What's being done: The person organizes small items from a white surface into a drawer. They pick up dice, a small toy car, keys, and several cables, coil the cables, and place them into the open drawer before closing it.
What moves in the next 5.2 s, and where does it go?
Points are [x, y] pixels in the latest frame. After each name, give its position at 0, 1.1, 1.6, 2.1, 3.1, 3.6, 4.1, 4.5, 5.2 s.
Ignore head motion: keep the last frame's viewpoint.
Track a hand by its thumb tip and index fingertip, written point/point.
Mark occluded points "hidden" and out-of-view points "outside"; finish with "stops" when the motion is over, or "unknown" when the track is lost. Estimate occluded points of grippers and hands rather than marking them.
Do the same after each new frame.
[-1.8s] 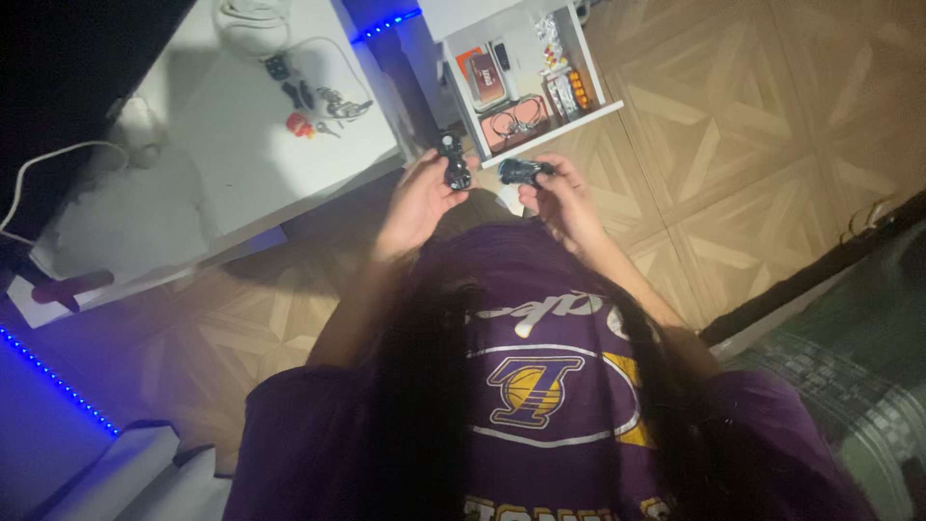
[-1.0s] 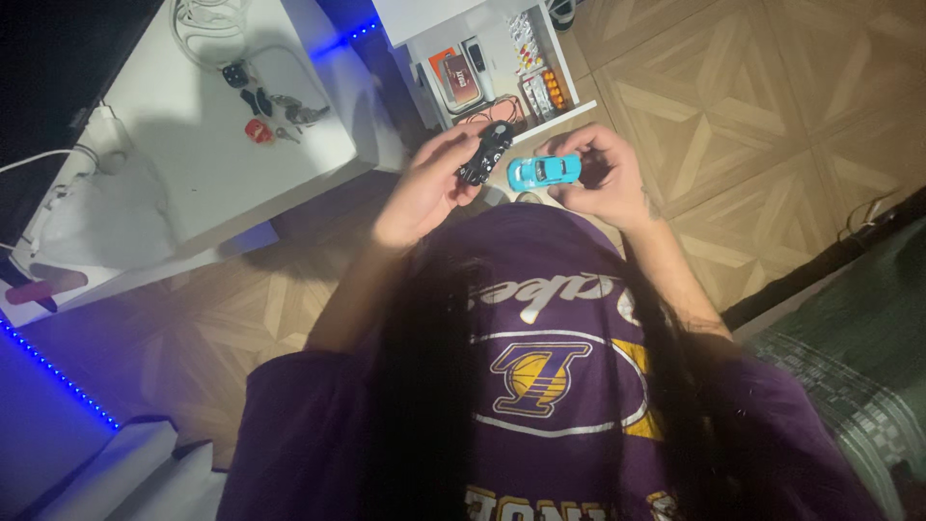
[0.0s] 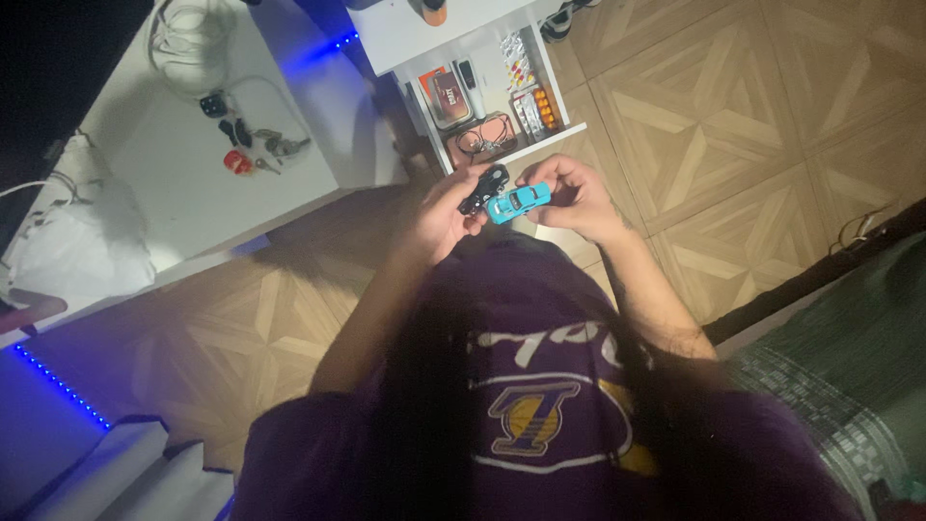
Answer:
black toy car: [485, 188] [466, 147] [452, 107] [455, 110] [449, 103] stops
turquoise toy car: [519, 201] [505, 135] [472, 114] [467, 103] [463, 97] stops
left hand: [469, 178]/[495, 170] [473, 124]/[460, 117] [457, 90]/[445, 68] [443, 96]/[442, 85] [458, 109]/[449, 85] [460, 143]/[458, 129] [380, 202]/[375, 185] [264, 205]/[256, 188] [230, 187]/[209, 169]
right hand: [537, 218]/[537, 187] [502, 120]/[505, 103] [470, 100]/[478, 94] [463, 98]/[473, 85] [473, 94]/[468, 73] [501, 131]/[503, 116] [475, 170]/[475, 157] [460, 198]/[460, 184] [486, 213]/[489, 201]

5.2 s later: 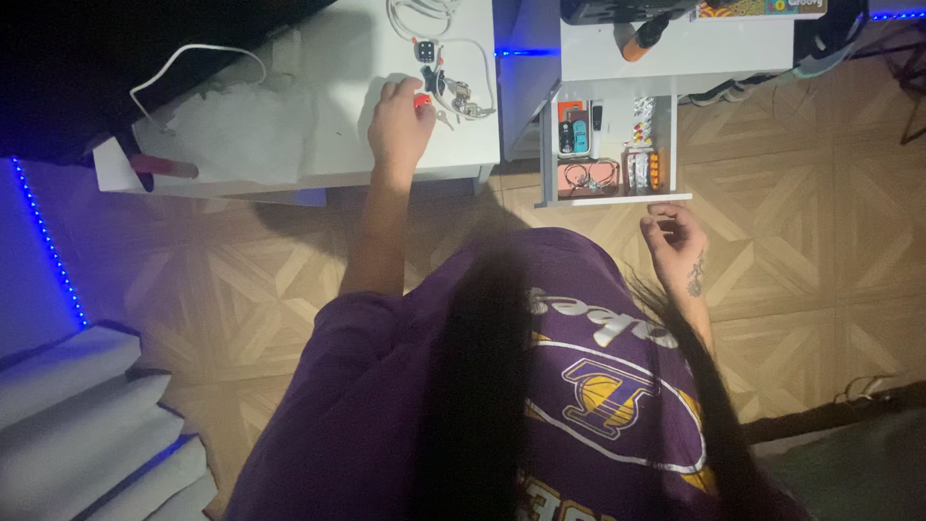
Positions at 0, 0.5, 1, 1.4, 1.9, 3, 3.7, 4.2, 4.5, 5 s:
black die: [424, 51] [424, 51] [427, 52] [405, 53] [566, 92] [685, 214] [662, 209] [665, 209] [679, 203] [643, 217]
left hand: [425, 109]/[416, 85] [422, 117]/[415, 98] [436, 48]/[421, 39] [410, 46]/[402, 44] [561, 87]/[589, 65] [697, 191]/[698, 202] [677, 223]/[676, 201] [672, 207]/[674, 212] [653, 208]/[648, 213] [625, 227]/[622, 227]
right hand: [646, 221]/[652, 211] [638, 220]/[645, 210] [643, 226]/[649, 216] [652, 227]/[658, 217] [663, 207]/[666, 199] [733, 206]/[723, 208] [697, 210]/[692, 209] [686, 216]/[682, 191] [714, 201]/[680, 189] [663, 205]/[649, 187]

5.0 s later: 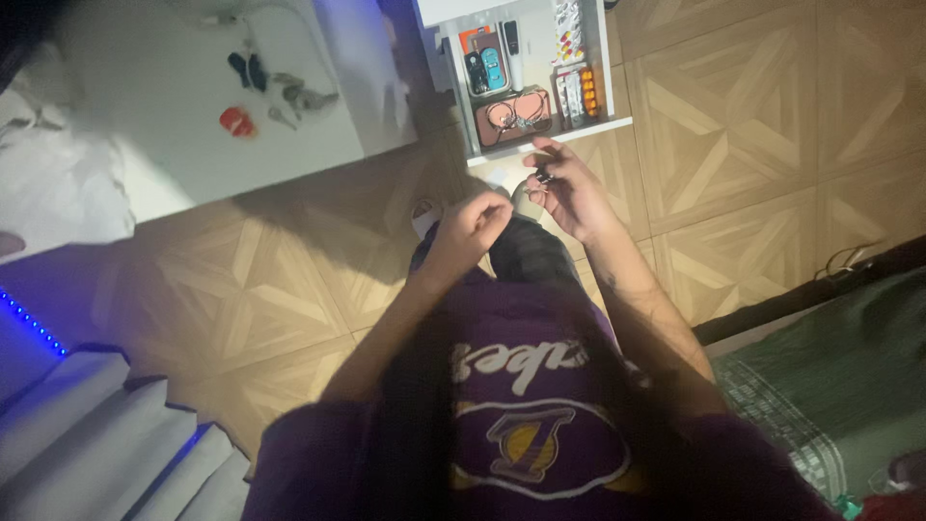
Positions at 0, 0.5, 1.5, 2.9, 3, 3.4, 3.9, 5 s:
black die: [544, 175] [508, 71] [459, 79] stops
black figurine: [249, 71] [249, 71] [249, 71] [249, 71] [249, 71] [249, 71] [249, 71] [274, 102]
left hand: [507, 214]/[507, 210] [497, 247]/[496, 240] [460, 246]/[459, 242] [285, 278]/[281, 262] [277, 283]/[276, 266] [247, 296]/[243, 282] [220, 275]/[220, 262] [253, 156]/[222, 116]
right hand: [554, 167]/[538, 144] [493, 81]/[503, 61] [489, 66]/[481, 45] [395, 243]/[388, 228] [390, 247]/[383, 232] [386, 252]/[378, 238] [396, 250]/[393, 234] [437, 243]/[436, 228]

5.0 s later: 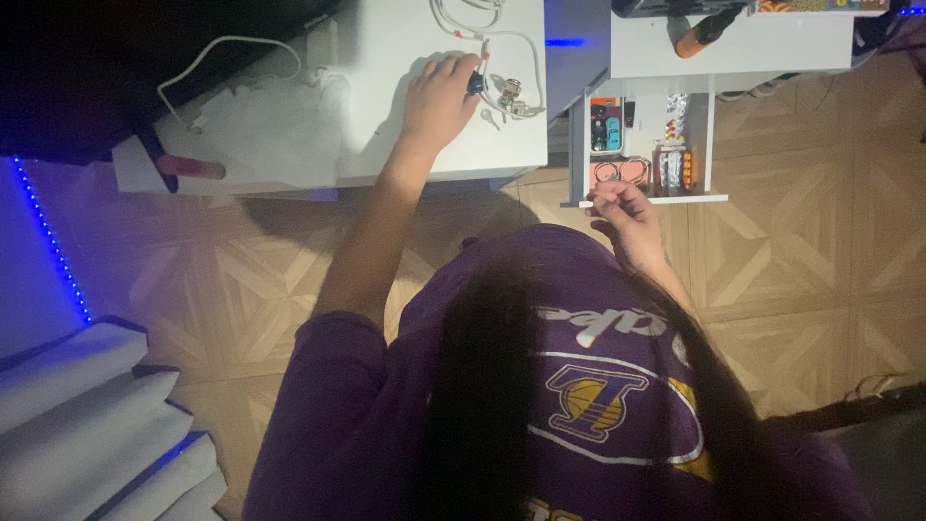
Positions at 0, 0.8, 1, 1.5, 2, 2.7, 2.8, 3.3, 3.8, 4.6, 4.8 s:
black figurine: [475, 82] [401, 112] [402, 126] [421, 138] [561, 162] [647, 212] [642, 219] [629, 266] [623, 258] [583, 175] [589, 158]
red figurine: hidden [431, 119] [433, 125] [467, 131] [605, 165] [688, 220] [686, 228] [645, 272] [636, 258] [614, 181] [608, 167]
left hand: [475, 101]/[476, 60] [370, 112]/[393, 101] [360, 126]/[386, 114] [396, 138]/[412, 130] [561, 158]/[569, 156] [654, 204]/[661, 202] [648, 212]/[653, 209] [634, 255]/[638, 259] [625, 250]/[628, 251] [596, 177]/[588, 170] [599, 160]/[593, 151]
right hand: [601, 202]/[602, 190] [438, 149]/[430, 112] [432, 151]/[420, 111] [468, 121]/[452, 119] [633, 174]/[621, 150] [689, 227]/[725, 214] [686, 235]/[717, 222] [644, 271]/[648, 259] [654, 255]/[650, 246] [619, 187]/[625, 177] [608, 170]/[616, 164]

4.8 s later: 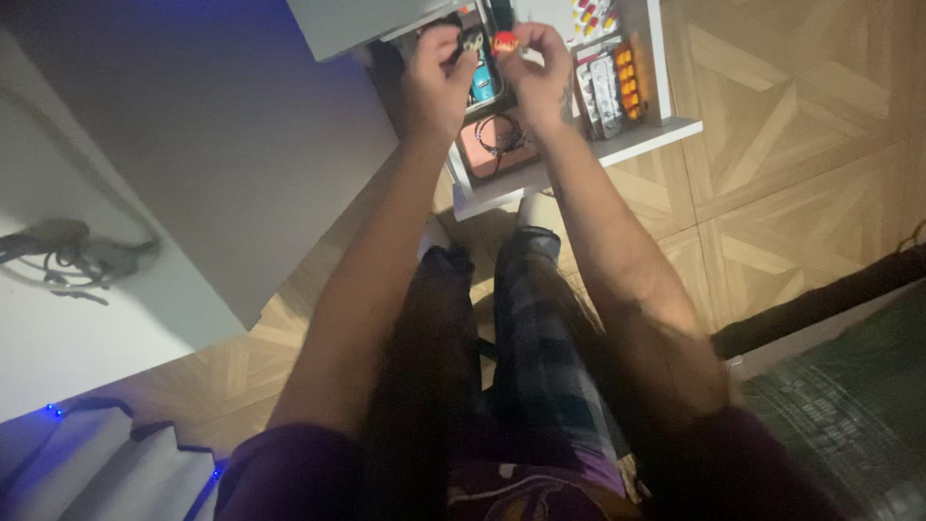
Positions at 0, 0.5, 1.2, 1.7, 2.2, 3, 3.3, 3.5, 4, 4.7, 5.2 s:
black figurine: [457, 46] [449, 46] [439, 45] [439, 45] [439, 45] [439, 45] [439, 45] [439, 45] [439, 45] [439, 45] hidden
red figurine: [505, 42] [478, 27] [470, 37] stops
silver keys on ring: [116, 259] [116, 259] [116, 259] [116, 259] [116, 259] [116, 259] [116, 259] [116, 259] [116, 259] outside outside
left hand: [471, 51]/[456, 32] [455, 27]/[445, 33] [450, 100]/[451, 76] [502, 265]/[500, 249] [366, 450]/[371, 408] outside [187, 450]/[171, 425] [136, 414]/[119, 388] [111, 304]/[97, 292] outside outside
right hand: [504, 54]/[515, 37] [483, 28]/[499, 20] [497, 53]/[501, 35] [533, 227]/[529, 211] [502, 336]/[497, 323] [427, 449]/[418, 442] [419, 466]/[409, 457] [423, 461]/[418, 446] [452, 448]/[450, 434] outside/[367, 501] outside

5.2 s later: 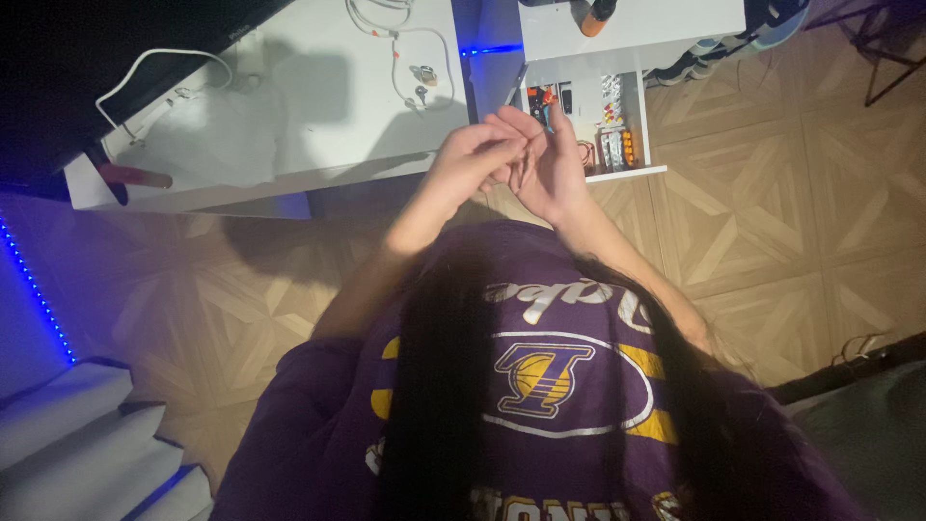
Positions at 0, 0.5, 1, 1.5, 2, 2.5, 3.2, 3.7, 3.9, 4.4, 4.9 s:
silver keys on ring: [483, 130] [537, 163] [535, 164] [538, 166] [540, 167] [548, 160] [547, 161] [553, 160] [555, 161] [552, 161] [565, 163]
small silver key: hidden hidden hidden [407, 110] [398, 114] [481, 109] [541, 166] [545, 163] [547, 163] [545, 164] [559, 166]
dark metal key: [421, 94] [421, 94] [421, 94] [421, 94] [421, 94] [421, 94] [421, 94] [403, 78] [395, 86] [373, 83] [526, 117]
left hand: [515, 143]/[523, 146] [410, 114]/[409, 104] [401, 101]/[384, 88] [406, 114]/[395, 108] [401, 119]/[382, 113] [480, 121]/[472, 122] [456, 127]/[455, 119] [408, 79]/[399, 73] [403, 85]/[398, 81] [387, 66]/[385, 68] [525, 113]/[526, 107]
right hand: [561, 105]/[505, 112] [579, 111]/[521, 108] [573, 113]/[515, 113] [579, 115]/[521, 116] [582, 115]/[525, 113] [598, 114]/[543, 105] [604, 114]/[542, 104] [607, 115]/[548, 105] [607, 114]/[549, 105] [604, 113]/[546, 108] [625, 116]/[566, 107]

